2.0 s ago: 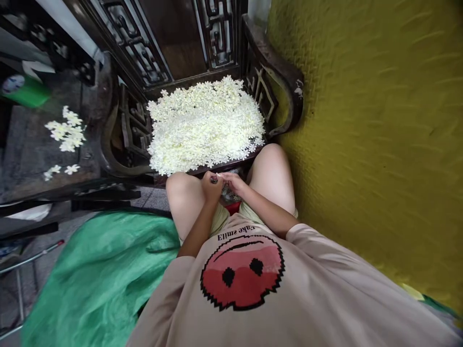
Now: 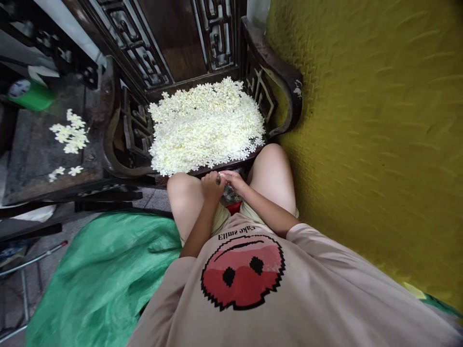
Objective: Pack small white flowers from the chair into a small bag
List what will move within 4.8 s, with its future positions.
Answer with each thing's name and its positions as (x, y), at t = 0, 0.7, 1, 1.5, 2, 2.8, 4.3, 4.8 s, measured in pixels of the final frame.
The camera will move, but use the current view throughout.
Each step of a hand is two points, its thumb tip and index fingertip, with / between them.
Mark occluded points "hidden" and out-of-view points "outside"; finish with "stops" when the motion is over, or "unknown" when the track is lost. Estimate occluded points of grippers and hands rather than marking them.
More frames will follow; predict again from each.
right hand: (221, 175)/(219, 174) (221, 173)/(220, 173) (221, 174)/(220, 173) (220, 175)/(219, 176) (219, 175)/(219, 181) (224, 178)/(224, 183) (219, 174)/(221, 179) (220, 175)/(220, 174)

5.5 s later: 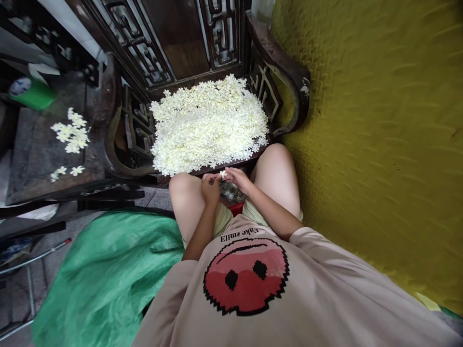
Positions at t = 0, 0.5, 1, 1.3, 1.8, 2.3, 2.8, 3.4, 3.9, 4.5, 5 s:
small white flower: (223, 174) (223, 176) (223, 177) (225, 177) (230, 183) (235, 200) (223, 174) stops
left hand: (220, 175)/(220, 177) (221, 175)/(220, 176) (221, 176)/(221, 178) (224, 177)/(224, 179) (231, 181)/(231, 186) (231, 196)/(235, 199) (220, 173)/(219, 176) (226, 179)/(225, 178) stops
right hand: (225, 167)/(226, 173) (222, 177)/(221, 175) (222, 178)/(221, 181) (223, 179)/(226, 178) (230, 182)/(232, 184) (236, 197)/(236, 202) (231, 171)/(230, 172) (227, 175)/(227, 174) (227, 175)/(226, 174) (227, 177)/(224, 177) (225, 179)/(222, 174)

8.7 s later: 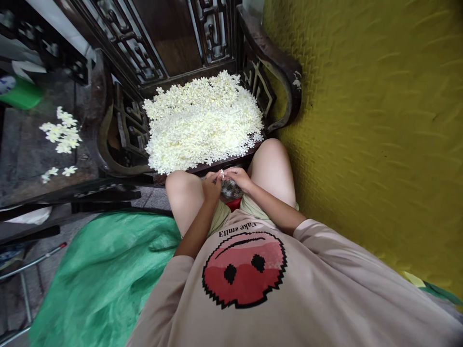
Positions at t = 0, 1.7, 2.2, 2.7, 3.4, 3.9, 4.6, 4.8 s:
small white flower: hidden hidden hidden hidden (231, 153) (220, 171) stops
left hand: (220, 174)/(222, 171) (227, 184)/(227, 185) (228, 185)/(228, 186) (229, 186)/(228, 187) (225, 174)/(223, 167) (221, 174)/(221, 174) (217, 171)/(218, 173) (215, 171)/(217, 173)

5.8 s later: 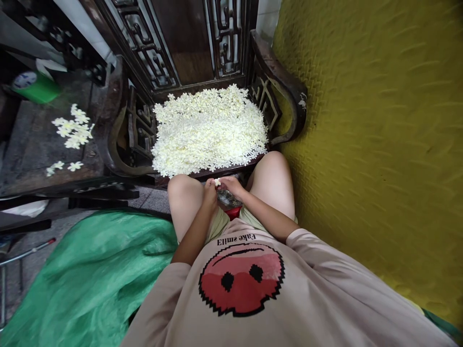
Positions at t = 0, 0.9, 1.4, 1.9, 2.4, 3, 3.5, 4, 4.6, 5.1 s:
small white flower: hidden hidden (227, 180) (229, 178) (229, 177) (231, 177) (232, 179) (233, 180) (236, 174) (238, 168)
right hand: (218, 179)/(218, 183) (219, 177)/(217, 180) (226, 179)/(223, 178) (220, 177)/(221, 180) (222, 176)/(222, 178) (221, 176)/(222, 177) (221, 178)/(220, 180) (227, 172)/(227, 174) (235, 122)/(235, 123) (236, 163)/(235, 160)

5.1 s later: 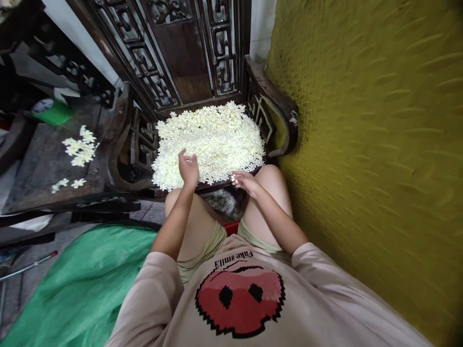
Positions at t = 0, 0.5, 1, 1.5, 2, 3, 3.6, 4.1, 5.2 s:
small white flower: (235, 182) (225, 185) (221, 188) (220, 186) (220, 191) hidden hidden hidden hidden
left hand: (198, 156)/(191, 151) (225, 187)/(226, 186) (221, 189)/(222, 190) (219, 189)/(220, 191) (216, 189)/(216, 192) (205, 171)/(204, 170) (217, 191)/(219, 190) (221, 193)/(223, 193) (216, 196)/(218, 198)
right hand: (233, 177)/(232, 174) (227, 182)/(225, 181) (222, 187)/(221, 185) (221, 187)/(220, 186) (218, 191)/(219, 190) (226, 187)/(226, 186) (232, 186)/(228, 185) (251, 163)/(249, 160) unknown

